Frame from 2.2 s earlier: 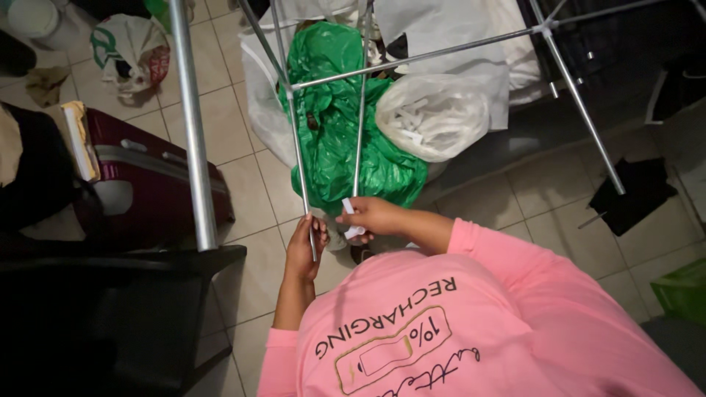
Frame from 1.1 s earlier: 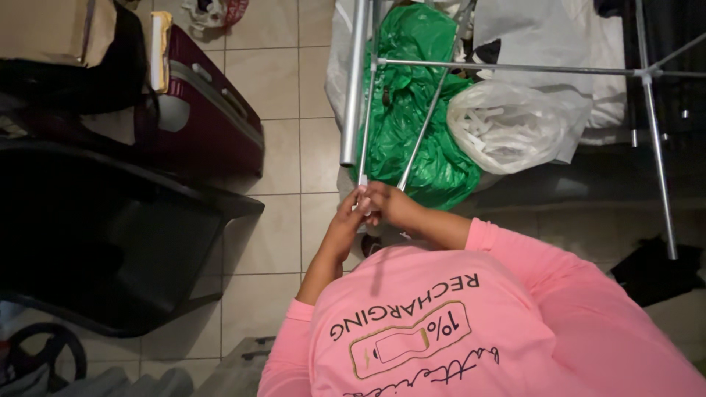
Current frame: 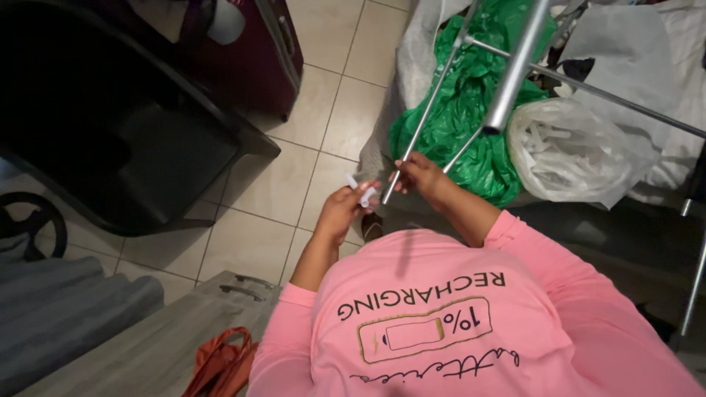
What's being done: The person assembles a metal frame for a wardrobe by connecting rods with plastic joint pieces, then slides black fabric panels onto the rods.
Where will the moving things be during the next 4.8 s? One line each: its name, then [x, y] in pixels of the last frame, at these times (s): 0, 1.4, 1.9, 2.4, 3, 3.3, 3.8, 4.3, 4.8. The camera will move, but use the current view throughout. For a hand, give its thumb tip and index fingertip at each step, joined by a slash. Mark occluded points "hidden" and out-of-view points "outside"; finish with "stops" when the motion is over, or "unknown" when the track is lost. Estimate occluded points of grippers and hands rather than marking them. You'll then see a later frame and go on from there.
white plastic multi-way joint piece: [363, 192] [340, 217] [335, 226] [324, 219] [326, 219] [328, 205] [326, 202] [333, 225] [340, 224]
left hand: [363, 185]/[374, 186] [338, 220]/[347, 225] [333, 215]/[346, 224] [312, 202]/[337, 195] [319, 211]/[336, 196] [321, 207]/[329, 189] [330, 209]/[321, 189] [342, 222]/[342, 220] [347, 216]/[346, 220]
right hand: [401, 163]/[400, 168] [354, 165]/[359, 170] stops

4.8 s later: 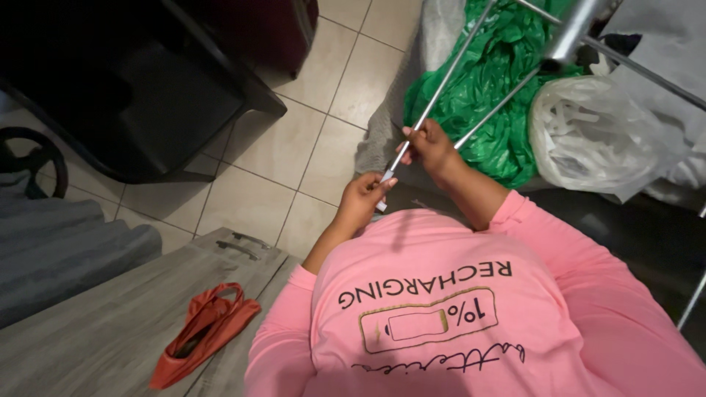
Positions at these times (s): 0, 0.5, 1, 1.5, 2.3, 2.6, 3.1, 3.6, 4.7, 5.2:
white plastic multi-way joint piece: [383, 191] [373, 186] [504, 139] [559, 145] [592, 131] hidden hidden hidden hidden hidden
small white plastic joint piece: hidden hidden hidden hidden [600, 123] [625, 126] [595, 119] [520, 129] [451, 137] [455, 136]
left hand: [392, 183]/[389, 188] [379, 181]/[372, 187] [506, 137]/[502, 136] [566, 144]/[552, 142] [599, 135]/[601, 118] [590, 141]/[602, 122] [584, 121]/[583, 108] [511, 131]/[510, 127] [455, 137]/[450, 126] [454, 129]/[458, 128]
right hand: [405, 129]/[409, 133] [410, 134]/[407, 135] [566, 116]/[563, 113] [581, 121]/[595, 95] [613, 124]/[607, 120] [640, 126]/[632, 122] [613, 128]/[608, 118] [540, 134]/[531, 127] [526, 132]/[516, 134] [530, 140]/[519, 143]

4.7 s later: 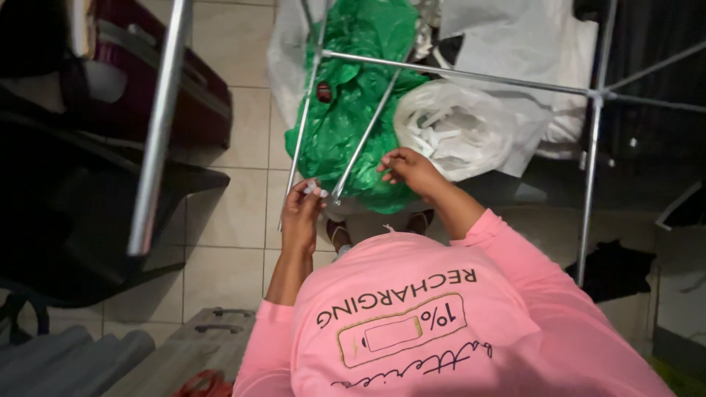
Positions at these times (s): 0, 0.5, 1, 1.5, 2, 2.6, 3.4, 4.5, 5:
small white plastic joint piece: [314, 191] [316, 190] [299, 198] [281, 205] [278, 204] [267, 204] [356, 140] [471, 94] [475, 101]
black fabric panel with rods: [640, 94] [640, 94] [640, 94] [640, 94] [640, 94] [640, 94] [640, 94] [686, 42] [702, 69]
bunch of black fabric panels with rods: hidden hidden hidden hidden hidden hidden [674, 42] outside outside
left hand: [316, 191]/[313, 180] [312, 185]/[316, 182] [293, 185]/[296, 184] [285, 194]/[283, 194] [282, 195]/[282, 195] [276, 194]/[276, 194] [372, 135]/[370, 135] [487, 94]/[481, 97] [493, 99]/[488, 105]
right hand: [387, 159]/[384, 161] [396, 164]/[391, 167] [387, 169]/[383, 170] [381, 173]/[378, 175] [382, 171]/[379, 172] [394, 167]/[390, 168] [614, 132]/[618, 132] [646, 151]/[650, 159] [685, 184]/[686, 182]

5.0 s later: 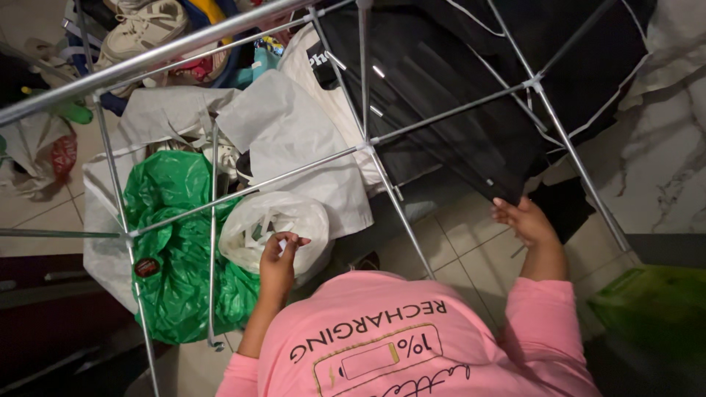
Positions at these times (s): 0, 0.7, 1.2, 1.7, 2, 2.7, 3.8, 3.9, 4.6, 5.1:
small white plastic joint piece: [282, 245] [294, 242] [301, 241] [303, 240] [302, 241] [367, 184] hidden hidden hidden hidden
black fabric panel with rods: [441, 127] [455, 128] [448, 128] [431, 125] [436, 125] [436, 123] [448, 132] [449, 135] [527, 172] [611, 194]
bunch of black fabric panels with rods: [458, 110] [471, 111] [463, 112] [452, 110] [456, 110] [456, 110] [467, 118] [468, 121] [531, 161] [628, 175]
left hand: [295, 237]/[297, 239] [307, 235]/[307, 236] [311, 235]/[314, 235] [314, 235]/[315, 236] [313, 236]/[315, 236] [364, 182]/[367, 173] [440, 163]/[434, 164] [445, 167]/[440, 166] [464, 206]/[462, 193] [464, 199]/[460, 187]
right hand: [497, 201]/[499, 196] [511, 197]/[517, 196] [495, 200]/[517, 201] [466, 199]/[482, 204] [473, 203]/[511, 195] [487, 202]/[489, 188] [494, 211]/[501, 183] [498, 217]/[500, 184] [627, 275]/[627, 245] [686, 303]/[683, 275]

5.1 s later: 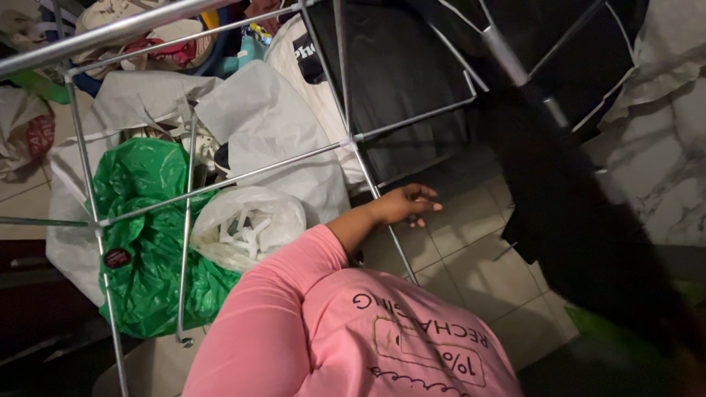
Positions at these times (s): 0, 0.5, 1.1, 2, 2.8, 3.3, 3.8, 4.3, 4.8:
black fabric panel with rods: [574, 210] [580, 247] [546, 228] [314, 228] [239, 175] [242, 214] [286, 233] [267, 241] [233, 246]
bunch of black fabric panels with rods: [590, 193] [618, 202] [521, 186] [334, 153] [263, 109] [282, 138] [274, 142] [270, 142] [273, 136]
left hand: [436, 208]/[434, 196] [452, 214]/[441, 198] [443, 212]/[445, 216] [308, 231]/[316, 238] [269, 223]/[279, 235] [223, 244]/[226, 243] [254, 250]/[265, 244] [214, 267]/[220, 263] [191, 295]/[203, 290]
right hand: [638, 318]/[637, 291] [643, 320]/[642, 294] [648, 322]/[650, 298] [496, 231]/[475, 185] [350, 151]/[341, 124] [351, 167]/[347, 144] [324, 187]/[322, 150] [322, 178]/[323, 146] [321, 164]/[330, 144]

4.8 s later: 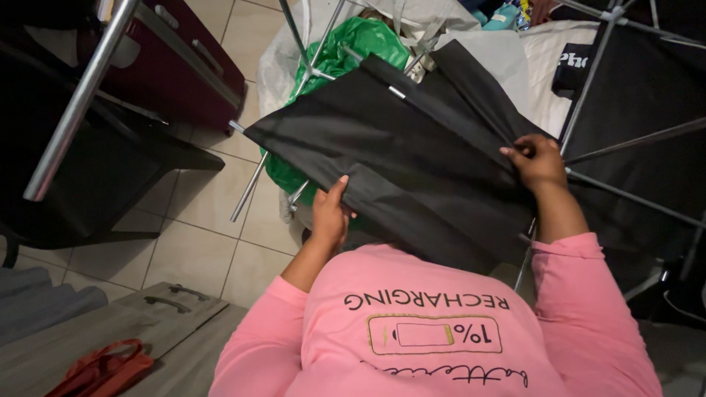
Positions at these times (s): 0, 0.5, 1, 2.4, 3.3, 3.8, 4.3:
black fabric panel with rods: [386, 165] [370, 169] [368, 165] [349, 166] [329, 165] [309, 167] [307, 165]
bunch of black fabric panels with rods: [480, 101] [471, 104] [468, 97] [464, 108] [463, 118] stops
left hand: [344, 179]/[351, 182] [322, 182]/[327, 178] [321, 185]/[328, 185] [300, 186]/[300, 179] [261, 181]/[267, 167] [246, 184]/[255, 172] [250, 182]/[259, 169]
right hand: [501, 154]/[521, 144] [484, 151]/[505, 136] [461, 168]/[479, 139] [483, 172]/[487, 140] [467, 197]/[484, 149] [458, 205]/[483, 152] [479, 183]/[477, 158]

